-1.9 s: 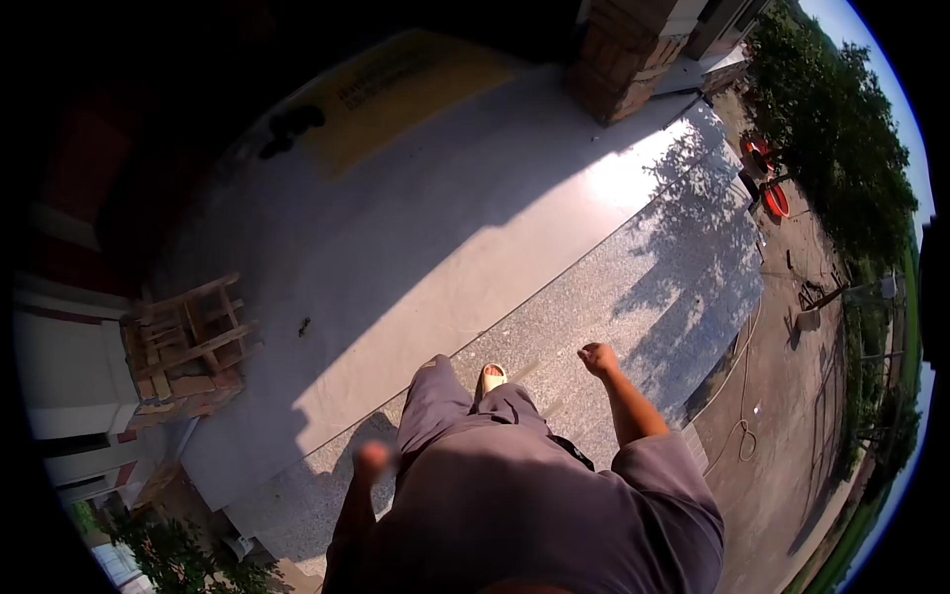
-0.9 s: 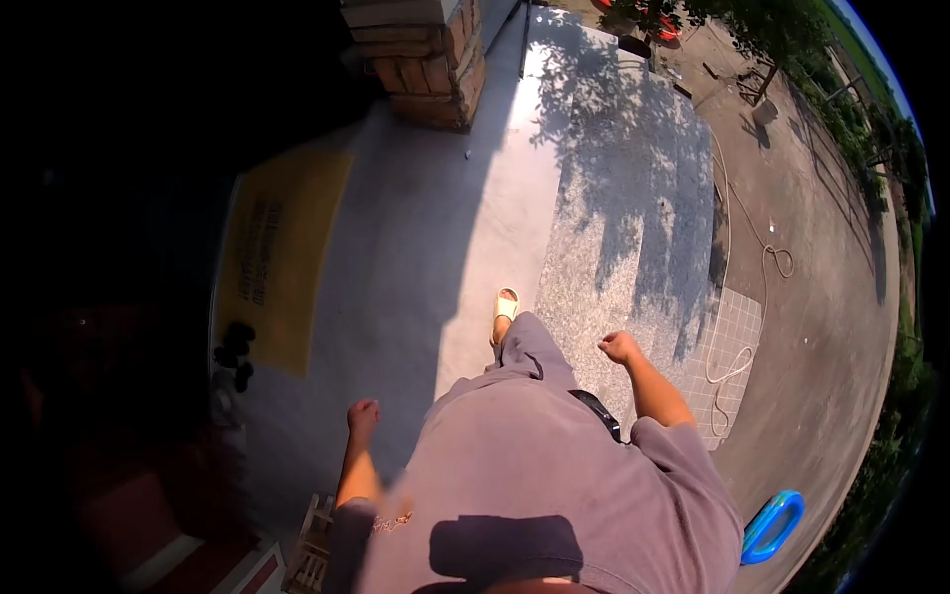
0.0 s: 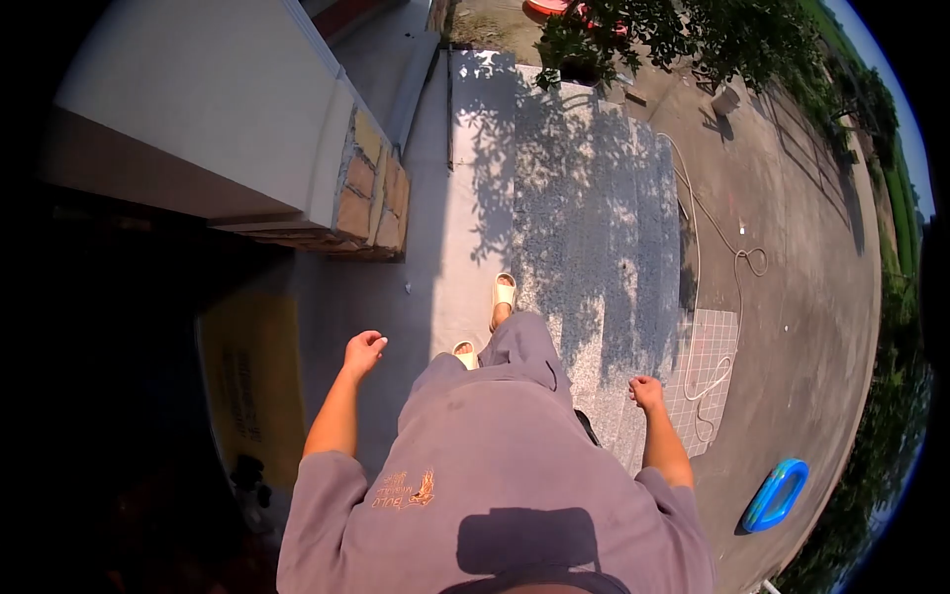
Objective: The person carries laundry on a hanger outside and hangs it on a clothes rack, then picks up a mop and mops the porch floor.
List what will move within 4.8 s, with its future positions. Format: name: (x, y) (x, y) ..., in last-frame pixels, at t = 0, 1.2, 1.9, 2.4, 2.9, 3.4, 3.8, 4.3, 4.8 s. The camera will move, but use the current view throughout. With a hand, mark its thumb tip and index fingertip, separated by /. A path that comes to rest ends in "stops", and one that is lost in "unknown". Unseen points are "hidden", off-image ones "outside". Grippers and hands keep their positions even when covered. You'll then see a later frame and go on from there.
string mop with wooden handle: (450, 101) (450, 101) (449, 110) (481, 65) (526, 27) (511, 118) (506, 79) outside (400, 20)
left hand: (384, 337)/(383, 337) (477, 164)/(466, 165) (476, 173)/(467, 172) (486, 160)/(480, 164) (501, 146)/(491, 147) (520, 130)/(510, 132) (534, 197)/(522, 203) (501, 174)/(496, 187) (416, 97)/(409, 106)
right hand: (629, 378)/(628, 383) (490, 131)/(494, 136) (443, 139)/(455, 139) (487, 84)/(491, 85) (570, 56)/(578, 64) (560, 72)/(565, 71) (537, 29)/(543, 25) outside outside

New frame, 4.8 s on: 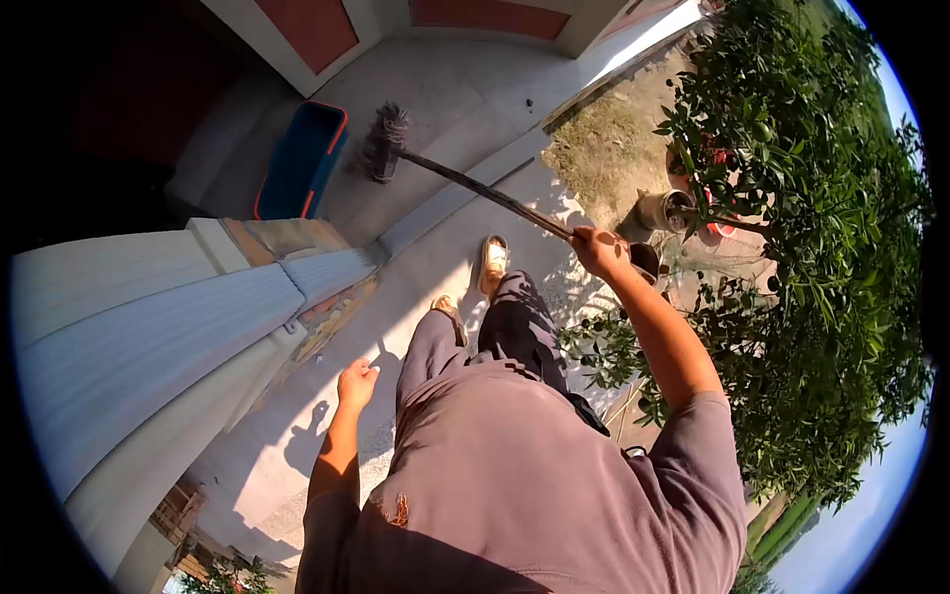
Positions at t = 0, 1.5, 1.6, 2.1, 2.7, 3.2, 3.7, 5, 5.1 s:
string mop with wooden handle: (475, 186) (579, 42) (527, 28) (403, 30) (588, 21) (378, 88) (365, 82) (404, 10) (375, 13)
dark brown door with ornate handle: hidden (120, 196) (120, 196) (120, 196) (120, 196) (120, 196) (120, 196) (111, 217) (119, 221)
left hand: (375, 370)/(366, 363) (407, 259)/(400, 268) (399, 250)/(392, 258) (339, 224)/(337, 231) (316, 181)/(317, 190) (305, 177)/(308, 184) (293, 191)/(295, 196) (58, 265)/(57, 288) (55, 283)/(55, 293)
right hand: (573, 239)/(579, 240) (673, 43)/(674, 48) (626, 24)/(628, 30) (459, 7)/(469, 11) outside (431, 19)/(443, 23) (413, 50)/(425, 48) outside outside

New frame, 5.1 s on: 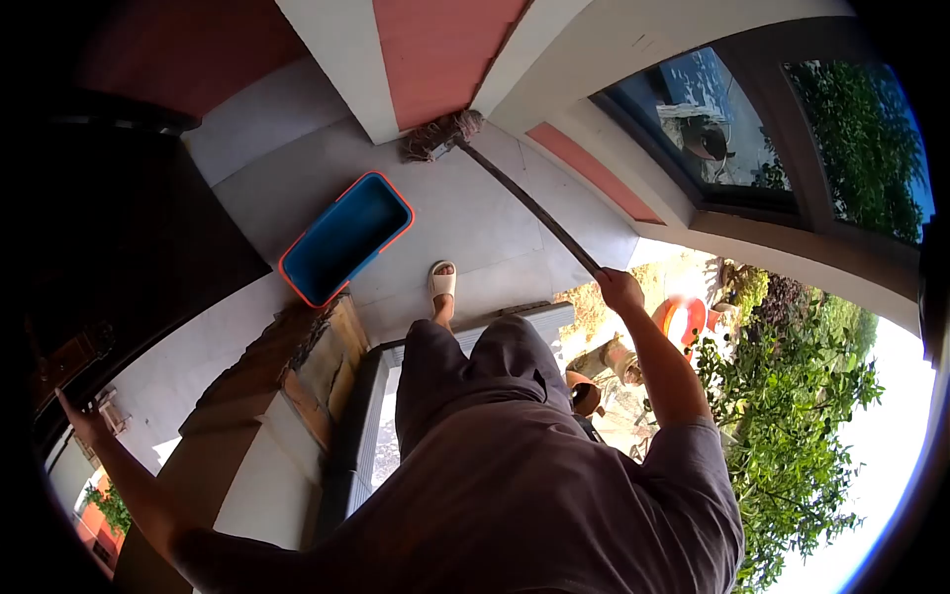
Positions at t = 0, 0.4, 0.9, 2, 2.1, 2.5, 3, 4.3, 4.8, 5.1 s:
string mop with wooden handle: (515, 192) (545, 225) (639, 305) (419, 213) (366, 207) (253, 213) (181, 280) (142, 405) (179, 452) (172, 435)
dark brown door with ornate handle: (126, 267) (120, 269) (108, 236) hidden hidden hidden hidden hidden hidden hidden
left hand: (67, 394)/(63, 387) (65, 387)/(67, 382) (62, 309)/(65, 324) (229, 293)/(227, 286) (260, 335)/(260, 330) (324, 407)/(323, 403) (374, 428)/(381, 428) (197, 358)/(207, 354) (172, 359)/(179, 352) (137, 357)/(140, 351)
right hand: (600, 273)/(602, 279) (609, 291)/(613, 300) (682, 358)/(682, 368) (621, 282)/(624, 295) (568, 243)/(566, 249) (324, 174)/(338, 161) (195, 229)/(201, 212) (125, 362)/(125, 352) (146, 418)/(147, 410) (141, 410)/(141, 404)

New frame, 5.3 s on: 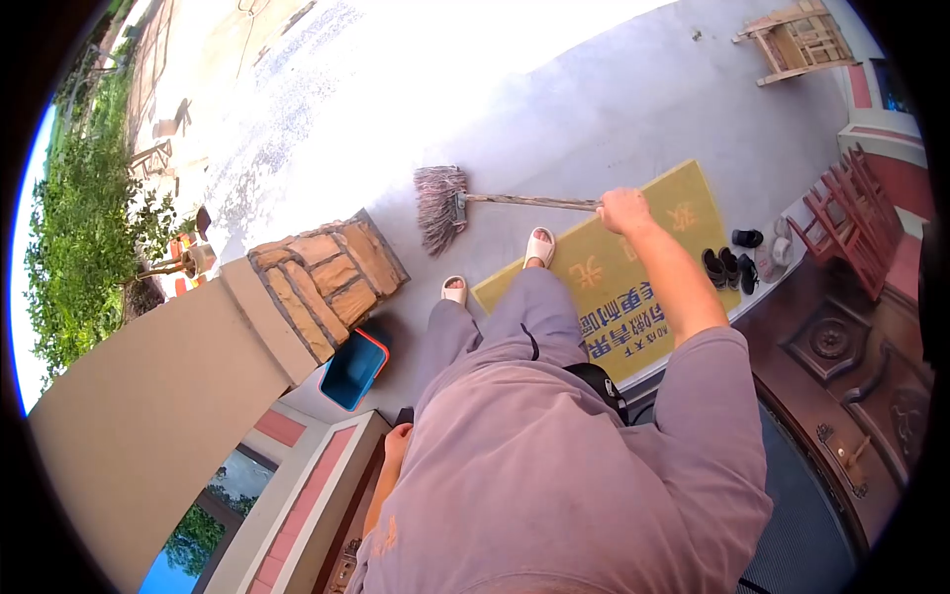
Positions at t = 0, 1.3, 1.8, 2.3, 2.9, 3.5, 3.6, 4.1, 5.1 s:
string mop with wooden handle: (512, 199) (476, 109) outside outside outside (715, 83) (686, 110) (661, 112) outside
left hand: (415, 428)/(413, 428) (401, 270)/(403, 273) (409, 182)/(410, 189) (463, 88)/(460, 97) outside/(464, 7) outside outside outside outside
right hand: (603, 211)/(613, 210) (563, 100)/(568, 101) outside outside (731, 2)/(735, 8) (705, 147)/(704, 164) (669, 168)/(661, 181) (663, 155)/(653, 167) (742, 4)/(739, 9)

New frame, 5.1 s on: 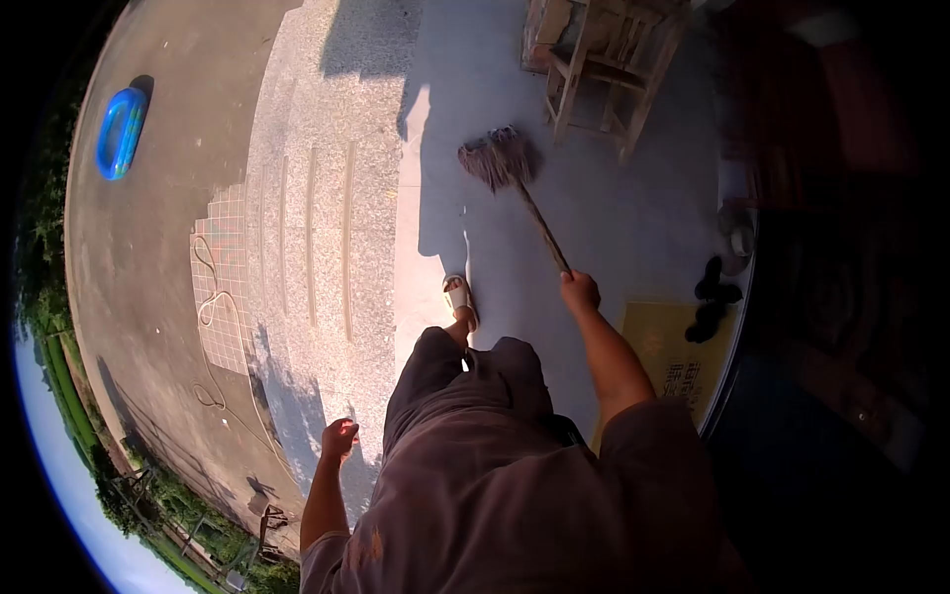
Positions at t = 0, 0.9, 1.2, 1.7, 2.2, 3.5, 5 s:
string mop with wooden handle: (533, 209) outside outside outside outside outside outside
left hand: (354, 425)/(352, 421) (305, 143)/(305, 155) (295, 19)/(294, 28) outside outside outside outside
right hand: (566, 273)/(567, 280) outside outside outside outside outside outside

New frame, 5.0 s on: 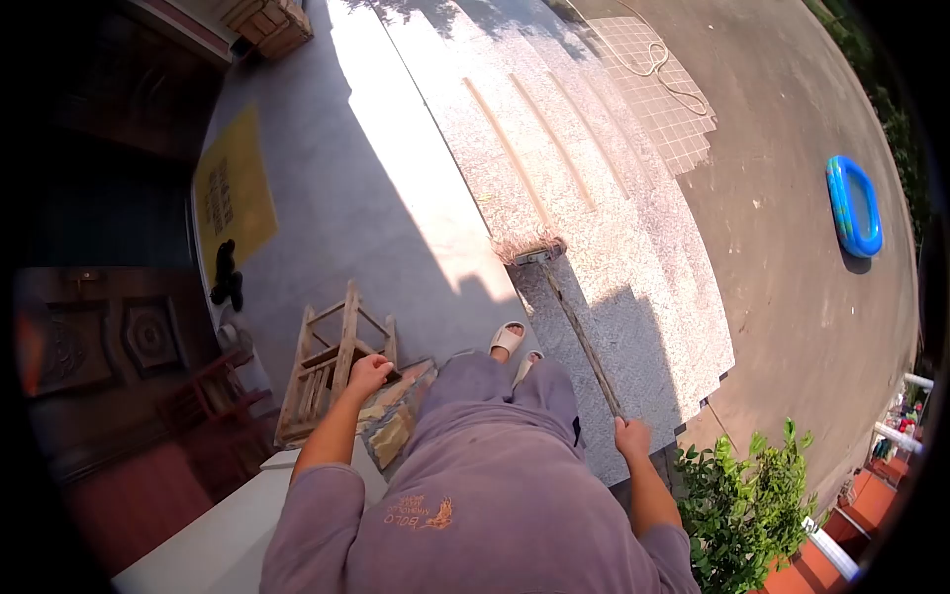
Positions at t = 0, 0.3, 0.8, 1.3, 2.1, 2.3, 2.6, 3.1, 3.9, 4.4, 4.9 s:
string mop with wooden handle: (572, 318) (596, 404) (601, 382) (488, 147) (396, 6) outside outside outside outside outside outside
left hand: (392, 365)/(389, 364) (410, 393)/(406, 392) (382, 352)/(380, 352) (310, 248)/(310, 252) (275, 98)/(274, 101) (275, 70)/(273, 74) (271, 0)/(271, 3) outside outside outside outside
right hand: (619, 420)/(625, 430) (632, 462)/(641, 471) (622, 398)/(626, 404) (519, 158)/(530, 169) (407, 11)/(414, 16) outside outside outside outside outside outside

